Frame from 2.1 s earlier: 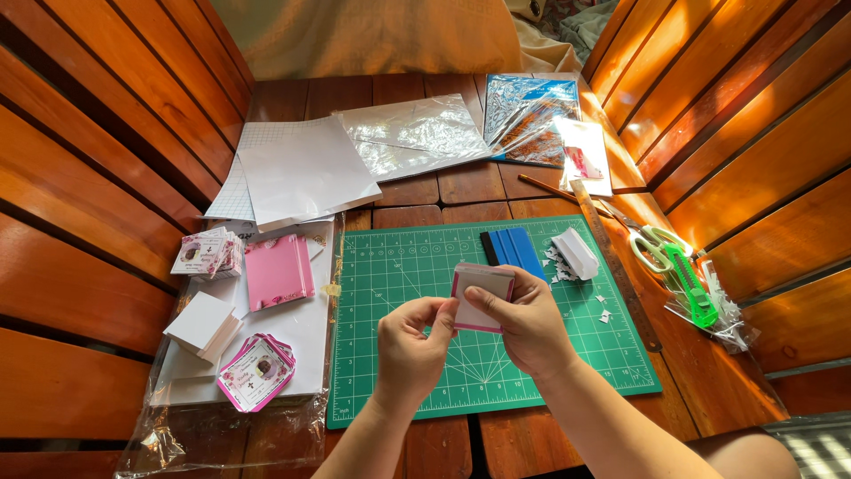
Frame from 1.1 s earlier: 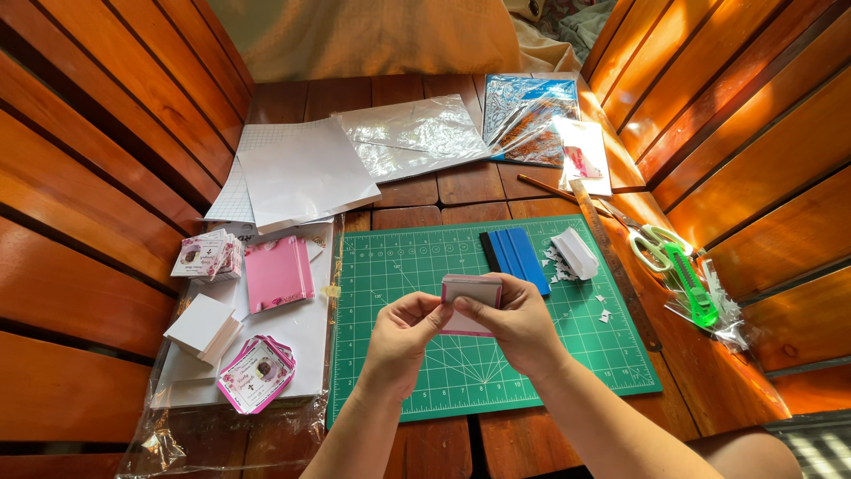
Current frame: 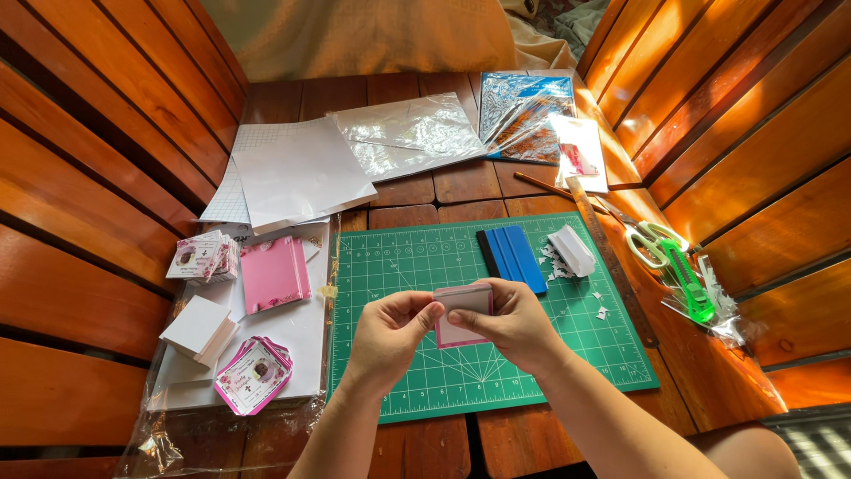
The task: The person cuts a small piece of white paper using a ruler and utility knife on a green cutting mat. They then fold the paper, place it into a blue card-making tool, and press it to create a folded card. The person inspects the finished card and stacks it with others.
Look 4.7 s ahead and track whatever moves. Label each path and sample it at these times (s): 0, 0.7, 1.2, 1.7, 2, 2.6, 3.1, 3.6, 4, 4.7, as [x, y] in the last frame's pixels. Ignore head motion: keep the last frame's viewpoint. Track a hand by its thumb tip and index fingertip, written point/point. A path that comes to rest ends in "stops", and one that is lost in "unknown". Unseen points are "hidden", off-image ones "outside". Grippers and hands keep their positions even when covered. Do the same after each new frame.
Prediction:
printed card with folded pink edges: [464, 315] [457, 297] [462, 291] [460, 290] [465, 288] [463, 290] [447, 306] [471, 304] [471, 315] [462, 317]
left hand: [438, 305]/[444, 300] [437, 306]/[444, 290] [435, 303]/[445, 297] [439, 301]/[444, 300] [442, 311]/[460, 316] [443, 316]/[453, 323] [431, 301]/[435, 295] [433, 293]/[448, 289] [445, 306]/[444, 305] [431, 298]/[439, 300]
right hand: [453, 315]/[449, 300] [467, 297]/[454, 285] [469, 295]/[461, 284] [468, 294]/[463, 282] [474, 292]/[468, 279] [469, 295]/[465, 282] [453, 309]/[444, 298] [474, 300]/[460, 282] [465, 312]/[466, 300] [450, 319]/[452, 307]

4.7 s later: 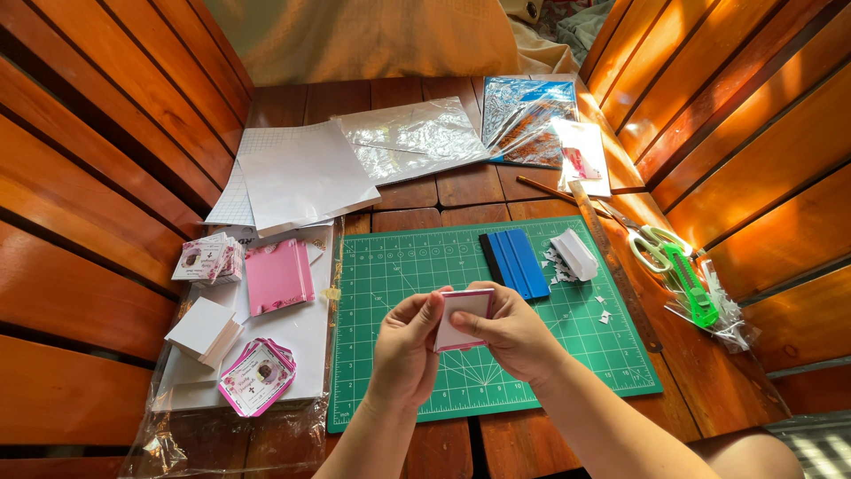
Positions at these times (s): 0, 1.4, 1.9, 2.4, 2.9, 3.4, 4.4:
printed card with folded pink edges: [464, 319] [478, 306] [468, 308] [462, 317] [464, 310] [477, 299] [477, 296]
left hand: [434, 301]/[441, 302] [458, 313]/[457, 306] [454, 304]/[444, 306] [442, 295]/[446, 300] [438, 295]/[453, 308] [447, 298]/[464, 320] [460, 314]/[461, 329]
right hand: [453, 321]/[454, 309] [474, 299]/[471, 293] [465, 301]/[462, 296] [453, 309]/[457, 315] [454, 301]/[457, 306] [468, 290]/[470, 292] [467, 289]/[471, 289]

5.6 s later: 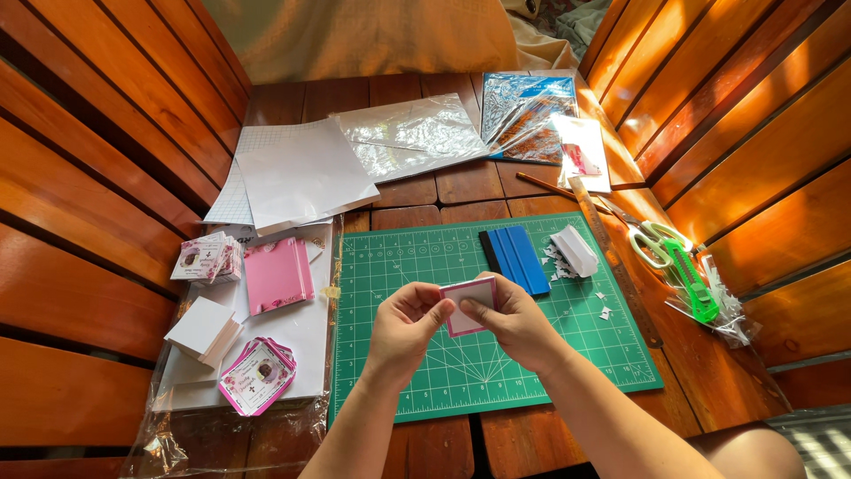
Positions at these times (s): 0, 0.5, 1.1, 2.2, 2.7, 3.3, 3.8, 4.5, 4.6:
printed card with folded pink edges: [469, 306] [463, 317] [469, 322] [444, 283] [448, 282] [448, 278] [445, 280] [448, 291] [450, 296]
left hand: [454, 305]/[450, 299] [441, 300]/[442, 305] [448, 307]/[447, 303] [435, 299]/[426, 265] [436, 300]/[417, 264] [422, 293]/[422, 278] [420, 291]/[424, 286] [434, 299]/[411, 263] [442, 306]/[416, 259]
right hand: [453, 302]/[460, 304] [447, 314]/[454, 318] [479, 287]/[462, 293] [468, 306]/[463, 292] [466, 297]/[471, 255] [485, 281]/[478, 265] [478, 296]/[475, 264] [453, 331]/[467, 258] [462, 322]/[467, 260]

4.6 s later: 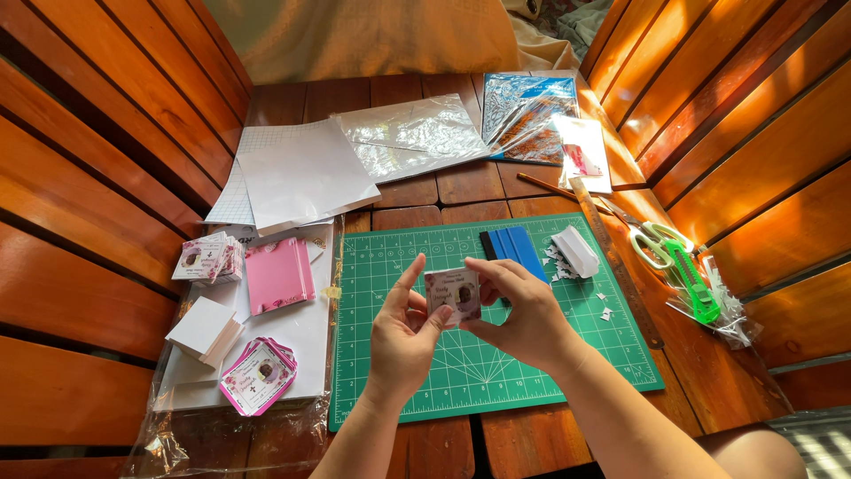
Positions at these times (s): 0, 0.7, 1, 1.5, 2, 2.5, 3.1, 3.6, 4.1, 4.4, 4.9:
printed card with folded pink edges: [452, 295] [440, 296] [442, 298] [451, 298] [467, 313] [478, 308] [475, 318] [475, 307] [467, 315] [468, 312] [464, 296]
left hand: [444, 306]/[418, 259] [434, 297]/[425, 259] [443, 303]/[435, 265] [448, 305]/[432, 265] [464, 315]/[478, 288] [443, 302]/[453, 286] [446, 316]/[450, 303] [428, 297]/[448, 285] [435, 300]/[436, 311] [440, 302]/[448, 305] [449, 332]/[437, 270]
right hand: [464, 322]/[469, 260] [471, 309]/[467, 283] [481, 309]/[478, 294] [486, 305]/[486, 292] [468, 324]/[452, 294] [476, 297]/[477, 295] [464, 316]/[473, 305] [469, 300]/[475, 296] [464, 308]/[469, 300] [474, 304]/[471, 300] [471, 302]/[469, 294]

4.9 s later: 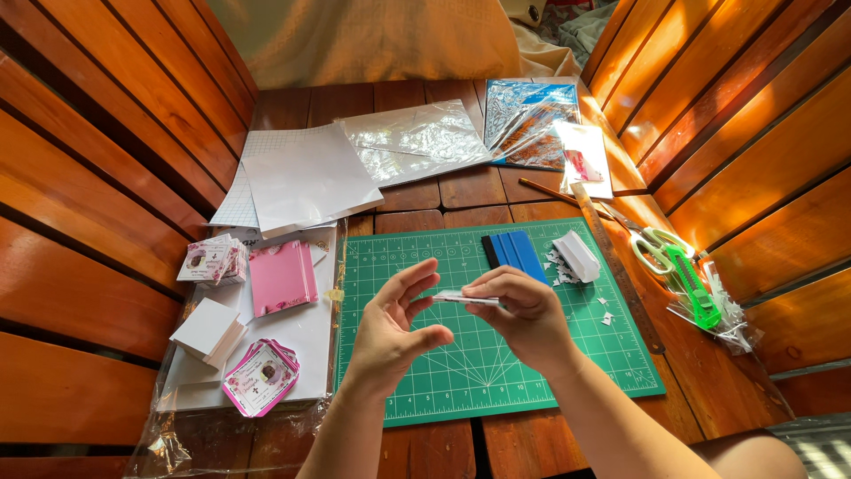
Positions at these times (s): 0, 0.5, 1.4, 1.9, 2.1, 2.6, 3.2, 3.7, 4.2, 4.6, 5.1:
printed card with folded pink edges: [465, 299] [461, 279] [455, 305] [449, 309] [362, 271] [202, 260] stops
white square board: [205, 327] [205, 327] [205, 327] [205, 327] [205, 327] [205, 327] [206, 306] [410, 333] [407, 334] [410, 339] [440, 309]
printed paper with pink flaps: [261, 378] [261, 378] [261, 378] [261, 378] [261, 378] [261, 378] [261, 378] [261, 378] [261, 378] [253, 375] [281, 334]
left hand: [450, 334]/[439, 274] [440, 301]/[431, 286] [445, 301]/[443, 299] [434, 298]/[438, 297] [347, 268]/[352, 270] [183, 270]/[174, 278] [227, 319]/[199, 296] [415, 351]/[401, 334] [285, 394]/[264, 362] [280, 397]/[257, 361] [240, 329]/[289, 299]
right hand: [472, 306]/[470, 297] [502, 280]/[494, 248] [472, 298]/[474, 290] [464, 309]/[464, 299] [463, 318]/[465, 292] [468, 327]/[464, 317] [469, 328]/[466, 312] [471, 328]/[466, 313] [442, 344]/[432, 318] [430, 355]/[409, 328] [444, 330]/[444, 302]

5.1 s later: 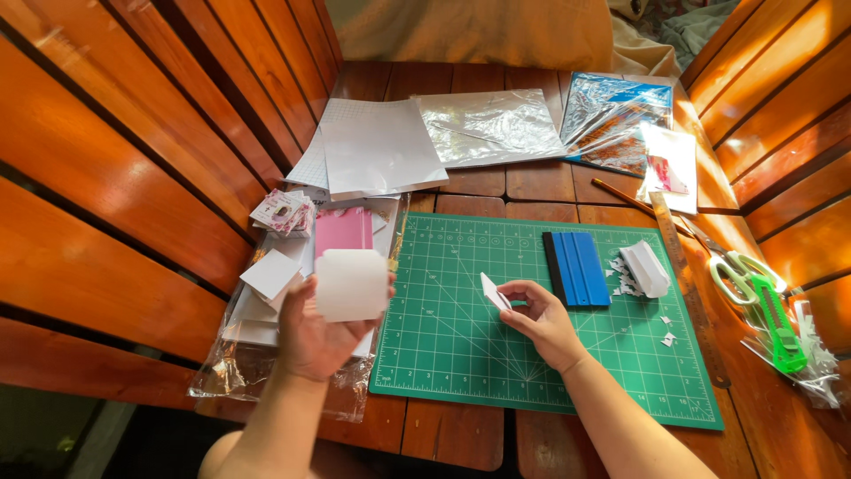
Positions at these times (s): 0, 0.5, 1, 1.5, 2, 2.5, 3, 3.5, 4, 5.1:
white square board: [495, 294] [545, 293] [524, 308] stops
printed paper with pink flaps: [351, 285] [483, 296] [502, 309] [517, 309] stops
left hand: [313, 275]/[358, 256] [468, 288]/[467, 277] [463, 308]/[462, 275] [491, 326]/[493, 292] [492, 318]/[496, 294] [494, 321]/[498, 294] [495, 320]/[498, 294] [494, 316]/[498, 295] [495, 316]/[497, 297] [495, 313]/[489, 291]
right hand: [495, 315]/[499, 288] [548, 312]/[556, 287] [522, 331]/[530, 299] [521, 329]/[525, 303] [518, 331]/[521, 304] [518, 333]/[521, 305] [518, 332]/[521, 306] [519, 331]/[523, 308] [535, 320]/[524, 308] [530, 334]/[519, 309]

